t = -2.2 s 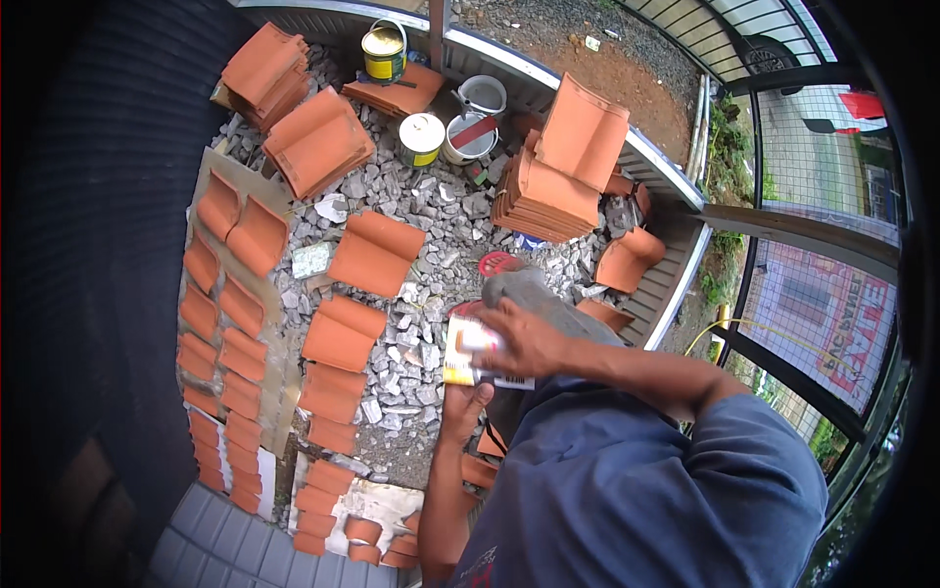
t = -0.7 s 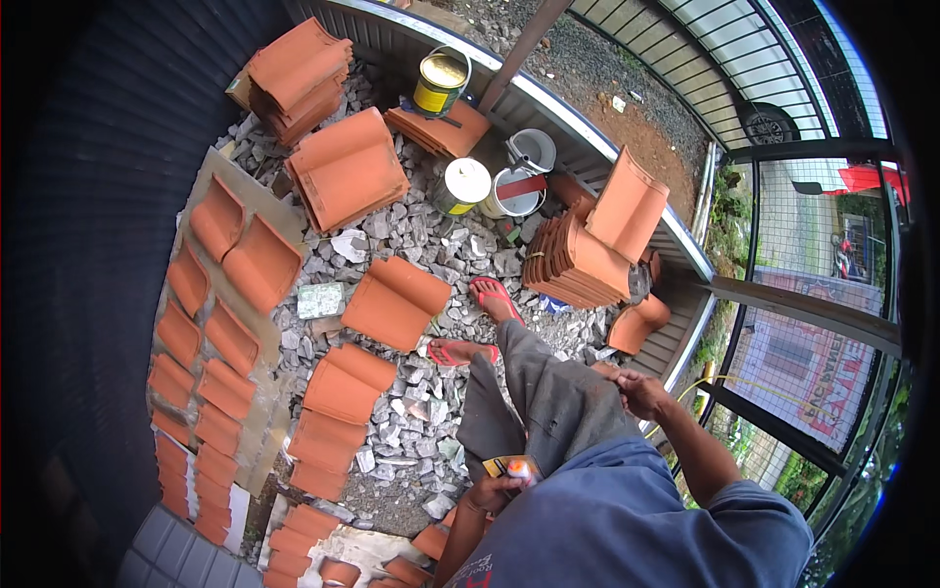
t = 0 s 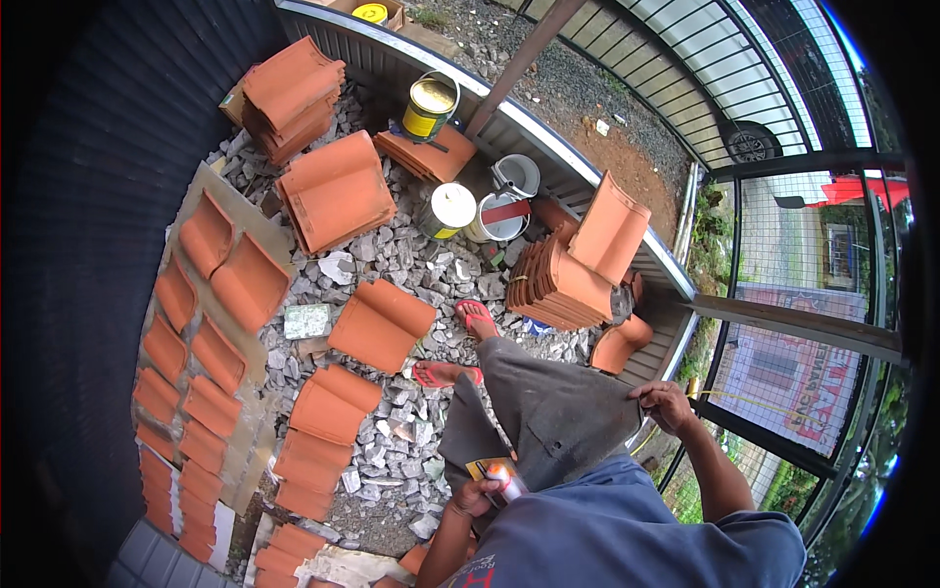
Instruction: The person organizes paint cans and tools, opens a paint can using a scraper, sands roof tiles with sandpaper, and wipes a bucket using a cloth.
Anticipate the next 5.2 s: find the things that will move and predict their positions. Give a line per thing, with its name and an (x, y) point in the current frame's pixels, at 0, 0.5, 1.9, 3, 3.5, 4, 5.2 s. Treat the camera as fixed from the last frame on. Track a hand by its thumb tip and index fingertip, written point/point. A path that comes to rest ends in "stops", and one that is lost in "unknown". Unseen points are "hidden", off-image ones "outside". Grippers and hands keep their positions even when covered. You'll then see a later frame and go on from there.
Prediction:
packaged mini paint roller: (496, 479) (508, 439) (419, 312) (408, 290) (405, 267) (408, 249) (399, 248)
black phone: hidden (662, 332) (489, 141) stops
scraper with black handle: hidden hidden hidden (496, 193) (496, 193) (499, 197) (506, 235)
left hand: (495, 483)/(509, 468) (502, 434)/(515, 424) (420, 310)/(419, 304) (400, 280)/(403, 279) (397, 260)/(395, 257) (396, 250)/(394, 245) (393, 253)/(390, 250)
right hand: (646, 405)/(634, 398) (680, 318)/(673, 322) (516, 127)/(515, 126) (505, 125)/(512, 126) (461, 138)/(455, 124) (501, 190)/(499, 185) (529, 168)/(526, 165)

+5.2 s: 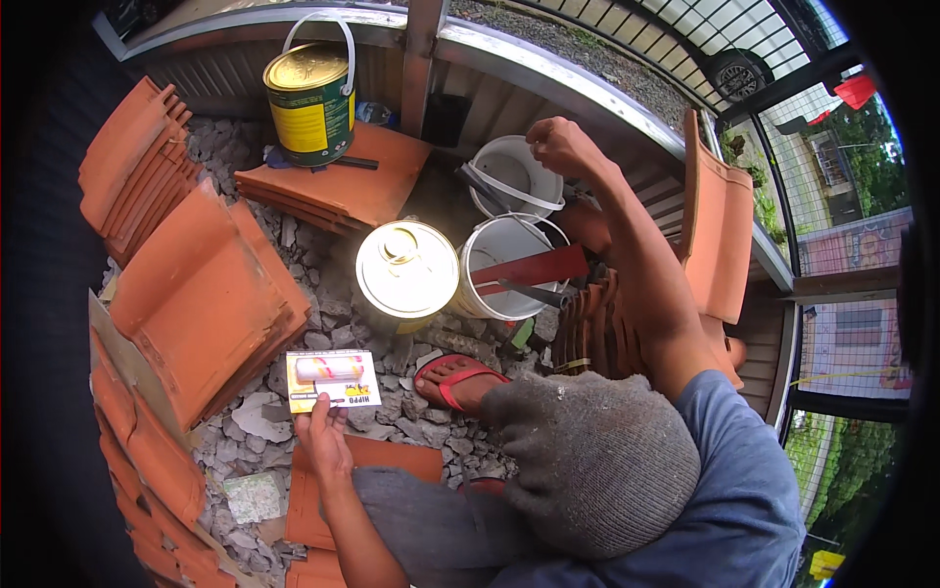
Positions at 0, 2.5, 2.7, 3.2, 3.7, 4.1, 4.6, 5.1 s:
packaged mini paint roller: (332, 379) (336, 364) (277, 440) (244, 418) (257, 453) (263, 434) stops
green and yellow paint can with gold lid and white handle: (311, 104) (311, 104) (336, 146) (341, 410) (310, 386) stops
clear water bottle with blue label: (374, 115) (374, 115) (374, 115) (374, 115) (374, 115) (374, 115) (377, 100) (357, 94)
left hand: (320, 395)/(318, 387) (304, 438)/(310, 426) (268, 478)/(269, 474) (247, 452)/(249, 449) (258, 476)/(260, 472) (263, 478)/(266, 467) (320, 510)/(316, 504) (314, 517)/(310, 510)
right hand: (540, 147)/(532, 144) (307, 32)/(314, 37) (343, 3)/(357, 9) (318, 460)/(312, 397) (310, 408)/(317, 396) (387, 121)/(391, 114) (401, 96)/(405, 79) (375, 75)/(369, 63)

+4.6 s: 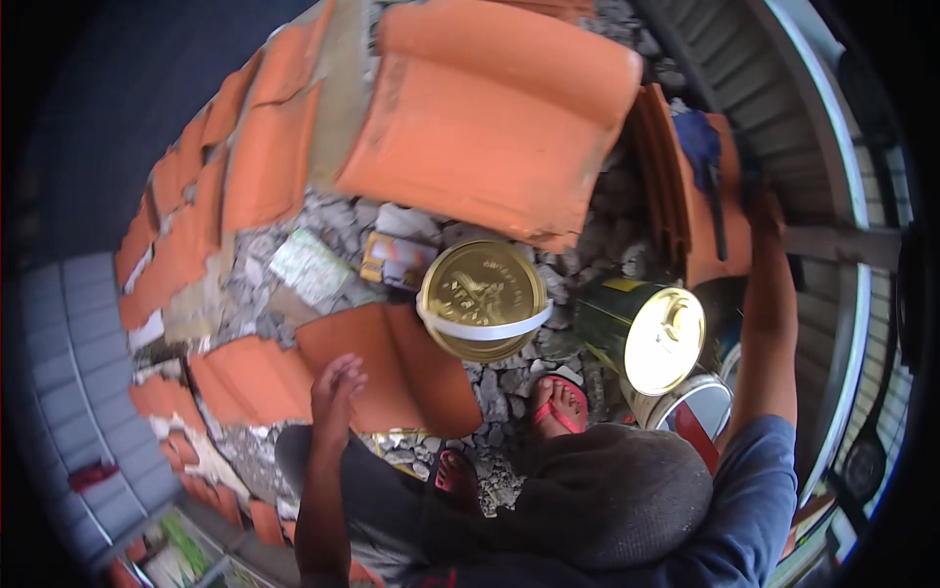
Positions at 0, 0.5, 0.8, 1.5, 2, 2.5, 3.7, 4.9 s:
clear water bottle with blue label: (750, 169) (757, 160) (815, 333) outside outside (219, 502) outside hidden
blue bottle cap: hidden hidden (881, 280) (413, 516) hidden hidden (265, 463) hidden
left hand: (358, 368)/(357, 354) (355, 384)/(357, 371) (423, 424)/(409, 389) outside/(303, 574) outside (177, 481)/(189, 476) (245, 452)/(277, 464) (345, 382)/(343, 370)
right hand: (760, 186)/(774, 179) (776, 161)/(780, 146) (863, 259)/(863, 237) (416, 562)/(409, 502) (375, 579)/(343, 554) (252, 478)/(237, 454) (209, 576)/(172, 554) unknown

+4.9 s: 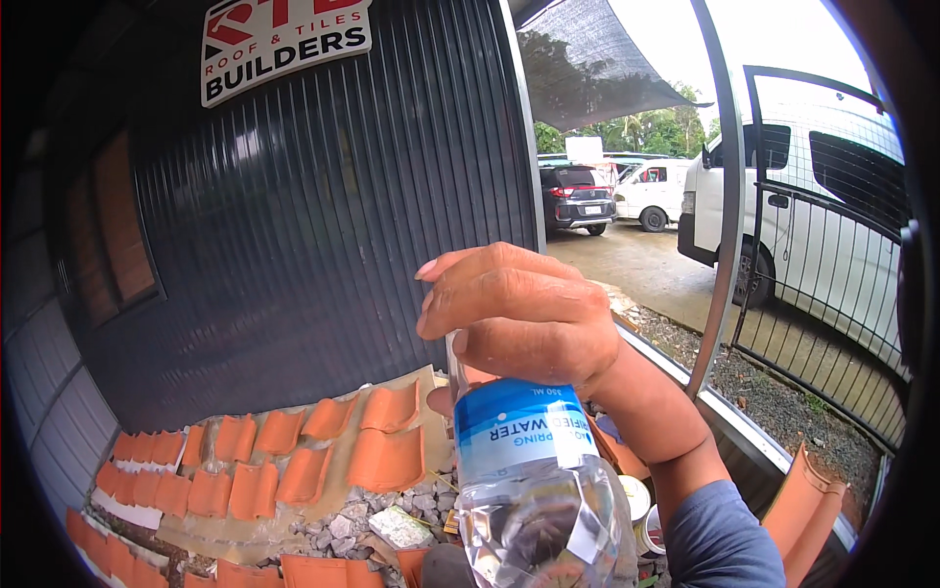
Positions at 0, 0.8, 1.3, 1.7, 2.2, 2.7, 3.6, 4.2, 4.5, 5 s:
clear water bottle with blue label: (529, 448) (548, 419) (537, 414) (536, 417) (542, 422) (557, 422) (534, 469) outside outside outside
blue bottle cap: hidden hidden hidden hidden hidden hidden outside (480, 573) outside (514, 572)
left hand: (432, 581)/(428, 577) (433, 587)/(430, 586) outside outside outside outside outside outside/(471, 562) outside/(477, 582) (498, 575)/(514, 555)
right hand: (446, 392)/(458, 351) (463, 360)/(475, 313) (449, 357)/(464, 311) (438, 366)/(485, 325) (452, 356)/(465, 313) (468, 354)/(485, 319) (475, 429)/(496, 395) outside/(515, 567) outside outside

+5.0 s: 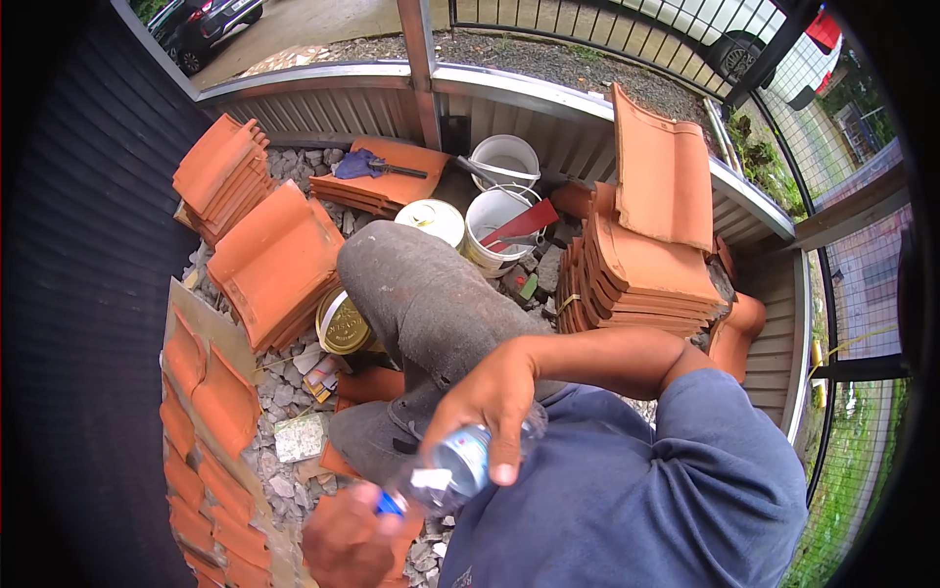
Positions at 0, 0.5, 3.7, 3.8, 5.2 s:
clear water bottle with blue label: (467, 460) (562, 129) hidden hidden hidden
blue bottle cap: (389, 506) (563, 103) hidden hidden hidden
flat metal strip, red on one side and grey on the other: (520, 225) (520, 225) (555, 228) (553, 226) (384, 229)
left hand: (383, 518)/(363, 498) (366, 445)/(352, 434) (337, 315)/(315, 308) (337, 316)/(316, 309) (336, 307)/(319, 314)
right hand: (504, 483)/(445, 478) (545, 136)/(575, 118) (514, 215)/(523, 215) (517, 212)/(526, 213) (369, 276)/(378, 258)

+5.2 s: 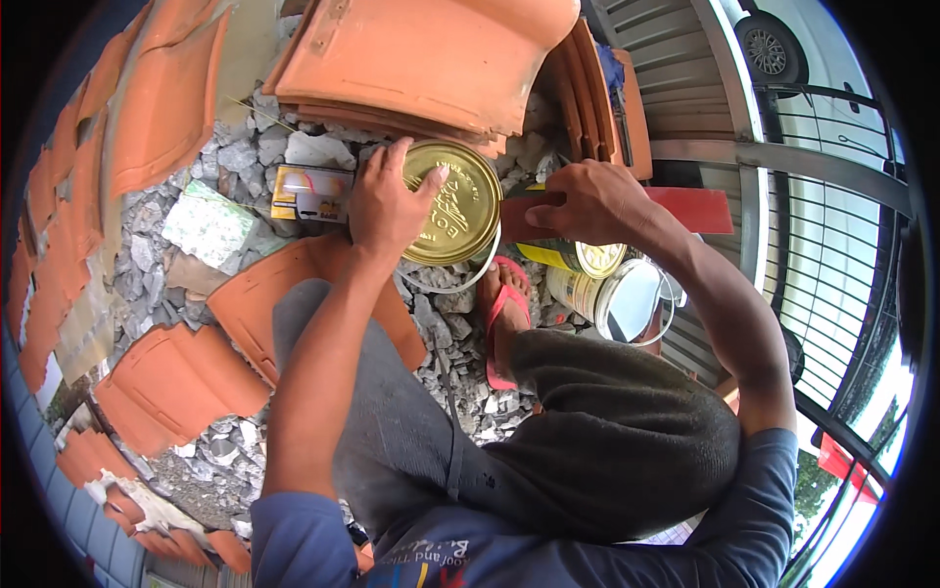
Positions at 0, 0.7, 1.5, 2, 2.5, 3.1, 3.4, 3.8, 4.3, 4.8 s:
flat metal strip, red on one side and grey on the other: (617, 213) (620, 185) (601, 204) (645, 176) (634, 267) (432, 211) (401, 217) (446, 215) (534, 250) (505, 218)
blue cloth: (611, 76) (611, 76) (611, 76) (611, 76) (611, 76) (611, 76) (602, 61) (660, 60) (576, 118) (516, 160)
left hand: (442, 169)/(408, 142) (448, 166)/(406, 136) (440, 167)/(402, 138) (413, 157)/(398, 140) (475, 179)/(464, 140) (436, 231)/(430, 204) (421, 300)/(407, 234) (451, 243)/(456, 210) (528, 283)/(527, 260) (501, 248)/(490, 242)
right hand: (538, 216)/(558, 205) (531, 193)/(563, 182) (514, 196)/(546, 191) (615, 146)/(629, 163) (663, 216)/(609, 199) (635, 106)/(634, 94) (595, 73)/(609, 57) (645, 55)/(644, 56) (585, 139)/(588, 115) (519, 176)/(519, 150)

